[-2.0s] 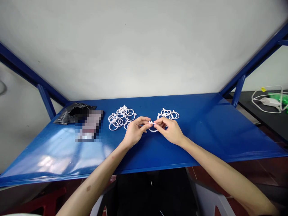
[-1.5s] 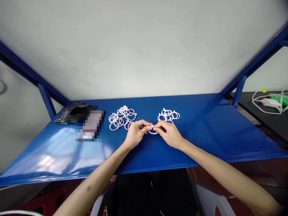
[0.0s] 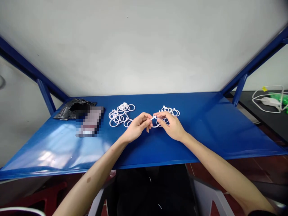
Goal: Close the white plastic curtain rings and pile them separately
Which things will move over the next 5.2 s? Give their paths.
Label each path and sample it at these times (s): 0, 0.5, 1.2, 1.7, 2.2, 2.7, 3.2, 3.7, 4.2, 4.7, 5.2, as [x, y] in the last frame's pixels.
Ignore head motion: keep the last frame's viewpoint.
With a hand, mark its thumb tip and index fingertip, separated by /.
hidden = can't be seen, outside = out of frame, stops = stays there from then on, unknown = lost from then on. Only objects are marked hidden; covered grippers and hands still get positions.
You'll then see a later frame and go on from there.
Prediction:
white plastic curtain ring: [155, 122] [154, 125] [155, 123] [166, 114] hidden hidden hidden hidden hidden hidden hidden
white plastic curtain ring: hidden hidden hidden hidden [148, 128] [151, 123] [153, 128] [167, 111] hidden hidden hidden
white plastic curtain ring: [128, 123] [128, 123] [128, 123] [128, 123] [128, 123] [128, 123] [128, 123] [137, 122] [151, 123] [157, 124] [157, 131]
left hand: [152, 119]/[152, 119] [153, 121]/[153, 122] [148, 123]/[152, 121] [132, 118]/[132, 120] [148, 124]/[150, 123] [150, 122]/[149, 122] [150, 126]/[151, 127] [141, 122]/[137, 119] [150, 120]/[149, 120] [152, 122]/[152, 122] [152, 126]/[151, 128]
right hand: [158, 120]/[156, 117] [155, 122]/[154, 123] [155, 121]/[154, 123] [163, 112]/[161, 111] [151, 128]/[151, 125] [154, 122]/[151, 120] [154, 127]/[149, 128] [165, 111]/[163, 107] [151, 128]/[151, 123] [154, 121]/[152, 122] [154, 126]/[152, 130]

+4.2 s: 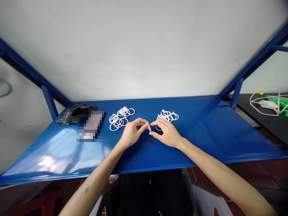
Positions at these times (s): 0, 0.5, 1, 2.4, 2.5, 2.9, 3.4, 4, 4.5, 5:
white plastic curtain ring: [149, 127] [155, 128] [155, 135] hidden hidden hidden hidden hidden hidden hidden
white plastic curtain ring: hidden hidden hidden [152, 131] [152, 129] [153, 127] [153, 132] [157, 124] hidden hidden
left hand: [149, 124]/[148, 124] [151, 126]/[151, 126] [151, 130]/[150, 132] [150, 127]/[152, 126] [151, 127]/[151, 126] [152, 125]/[151, 125] [150, 129]/[151, 130] [147, 121]/[147, 120] [116, 115]/[117, 113] [148, 124]/[150, 121]
right hand: [150, 132]/[151, 127] [153, 125]/[152, 126] [153, 130]/[151, 133] [152, 128]/[152, 126] [153, 127]/[153, 127] [154, 125]/[152, 126] [153, 130]/[150, 132] [156, 122]/[155, 122] [166, 113]/[165, 112] [156, 123]/[153, 121]

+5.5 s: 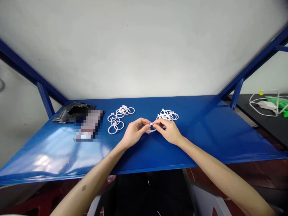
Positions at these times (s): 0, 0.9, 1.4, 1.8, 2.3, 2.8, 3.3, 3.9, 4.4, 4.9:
white plastic curtain ring: [152, 127] [152, 129] [166, 115] hidden hidden hidden hidden hidden hidden hidden
white plastic curtain ring: [119, 125] [119, 125] [127, 127] [133, 127] [141, 129] [145, 132] [151, 133] [154, 129] [156, 130] [154, 127]
white plastic curtain ring: [112, 130] [112, 130] [112, 130] [119, 129] [136, 131] [141, 133] [148, 130] [149, 124] [139, 121] [130, 119]
left hand: [151, 125]/[150, 124] [150, 127]/[152, 128] [130, 122]/[132, 121] [134, 125]/[142, 124] [156, 136]/[156, 139] [158, 142]/[157, 146] [149, 133]/[149, 128] [149, 128]/[148, 130] [133, 121]/[135, 121] [154, 131]/[152, 132]
right hand: [154, 125]/[152, 126] [153, 126]/[151, 128] [164, 114]/[162, 115] [162, 117]/[159, 114] [154, 124]/[149, 124] [151, 128]/[149, 127] [153, 127]/[148, 124] [154, 127]/[150, 121] [155, 124]/[152, 123] [153, 125]/[153, 124]

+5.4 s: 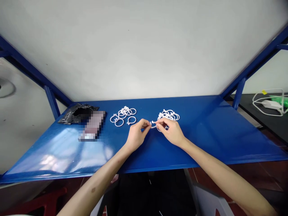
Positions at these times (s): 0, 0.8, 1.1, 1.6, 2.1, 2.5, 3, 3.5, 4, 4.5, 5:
white plastic curtain ring: [154, 125] [153, 129] [153, 132] [167, 116] hidden hidden hidden hidden hidden hidden hidden
white plastic curtain ring: [131, 120] [131, 120] [131, 120] [133, 120] [145, 121] [153, 127] [153, 126] [154, 132] [164, 120] hidden hidden
left hand: [151, 126]/[149, 126] [152, 126]/[151, 126] [150, 128]/[151, 129] [141, 121]/[137, 116] [147, 123]/[146, 124] [152, 126]/[151, 125] [151, 124]/[150, 125] [153, 129]/[153, 129] [145, 120]/[145, 118] [128, 110]/[127, 112] [150, 125]/[150, 126]
right hand: [157, 124]/[155, 124] [154, 126]/[154, 129] [154, 130]/[154, 133] [162, 118]/[160, 117] [167, 114]/[164, 112] [154, 128]/[151, 126] [156, 125]/[151, 122] [155, 128]/[153, 131] [162, 118]/[159, 118] [167, 113]/[165, 110] [157, 123]/[155, 119]

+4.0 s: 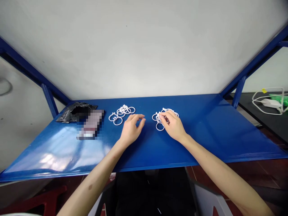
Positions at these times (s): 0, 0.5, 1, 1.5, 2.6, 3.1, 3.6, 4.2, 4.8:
white plastic curtain ring: hidden hidden [147, 118] [154, 129] [152, 127] [157, 122] hidden hidden hidden
white plastic curtain ring: [131, 110] [131, 110] [131, 110] [131, 110] [131, 110] [131, 110] [139, 111] [153, 124] [153, 127]
left hand: [143, 119]/[144, 116] [126, 109]/[125, 111] [149, 124]/[148, 125] [152, 125]/[151, 122] [151, 124]/[151, 124] [147, 119]/[146, 117] [138, 115]/[139, 115] [151, 124]/[150, 120] [150, 125]/[152, 127]
right hand: [160, 116]/[158, 116] [166, 112]/[164, 109] [156, 121]/[154, 118] [154, 124]/[152, 127] [153, 124]/[153, 126] [156, 121]/[153, 120] [163, 114]/[160, 110] [155, 123]/[151, 119] [154, 127]/[154, 130]

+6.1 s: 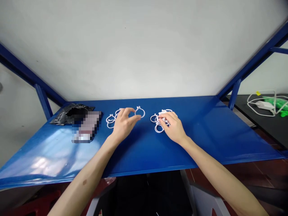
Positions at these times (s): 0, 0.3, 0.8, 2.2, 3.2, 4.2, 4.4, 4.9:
white plastic curtain ring: [140, 113] [151, 124] [152, 125] [151, 129] hidden hidden hidden hidden
white plastic curtain ring: hidden [124, 112] [124, 112] [124, 112] [136, 112] [153, 127] stops
left hand: [139, 118]/[140, 117] [149, 128]/[152, 129] [148, 122]/[149, 122] [151, 126]/[151, 127] [135, 115]/[135, 116] [151, 125]/[151, 125] [150, 126]/[151, 128] [147, 123]/[148, 124]
right hand: [160, 119]/[158, 118] [155, 124]/[153, 122] [154, 126]/[151, 122] [152, 128]/[150, 130] [174, 110]/[173, 109] [154, 125]/[153, 125] stops

